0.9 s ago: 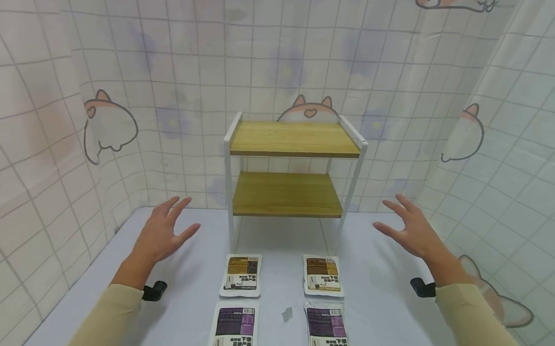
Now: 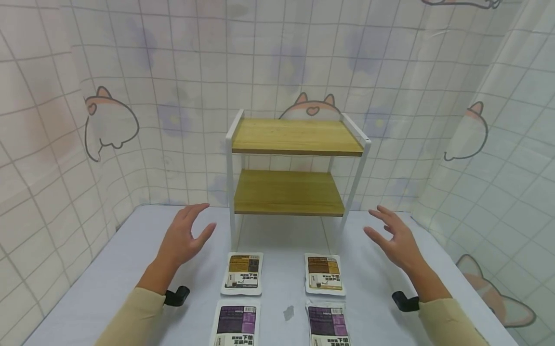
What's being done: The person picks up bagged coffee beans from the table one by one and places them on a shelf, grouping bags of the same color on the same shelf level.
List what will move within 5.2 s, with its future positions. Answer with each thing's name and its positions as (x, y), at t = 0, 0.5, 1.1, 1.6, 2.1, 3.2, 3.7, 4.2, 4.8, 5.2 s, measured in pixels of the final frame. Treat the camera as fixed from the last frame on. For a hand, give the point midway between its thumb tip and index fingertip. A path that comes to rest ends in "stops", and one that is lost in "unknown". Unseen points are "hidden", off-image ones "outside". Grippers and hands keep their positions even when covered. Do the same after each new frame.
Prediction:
left hand: (214, 214) (219, 211) (227, 206) (230, 199) (232, 194) stops
right hand: (362, 218) (355, 225) (347, 234) (338, 244) (330, 253) (325, 265) stops

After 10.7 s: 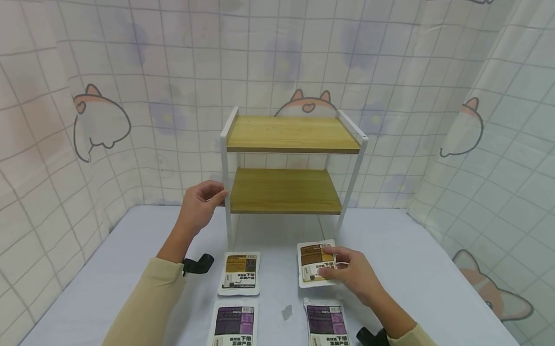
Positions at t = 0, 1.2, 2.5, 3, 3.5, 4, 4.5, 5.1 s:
yellow-brown labeled white coffee bag: (317, 263) (313, 252) (320, 237) (326, 229) (327, 220) (327, 212) (328, 204) (330, 192)
right hand: (318, 257) (316, 245) (323, 232) (327, 224) (329, 215) (331, 208) (332, 198) (334, 189)

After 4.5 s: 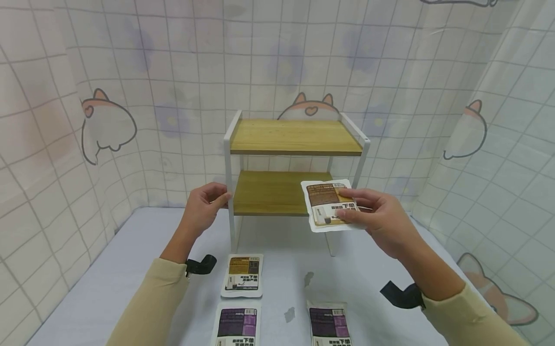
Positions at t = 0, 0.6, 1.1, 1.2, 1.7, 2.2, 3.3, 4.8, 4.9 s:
yellow-brown labeled white coffee bag: (330, 206) (332, 194) (333, 182) (333, 180) (333, 167) (334, 156) (330, 149) stops
right hand: (334, 200) (336, 191) (336, 178) (337, 175) (338, 162) (338, 151) (331, 145) stops

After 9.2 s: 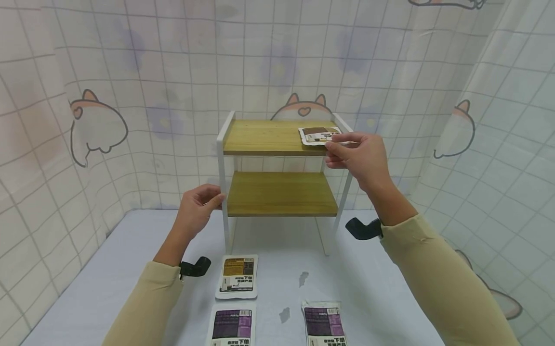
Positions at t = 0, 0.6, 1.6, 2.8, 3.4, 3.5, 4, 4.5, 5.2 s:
right hand: (325, 143) (325, 141) (305, 177) (277, 231) (261, 249) (258, 252) (249, 262) (245, 266) (243, 268)

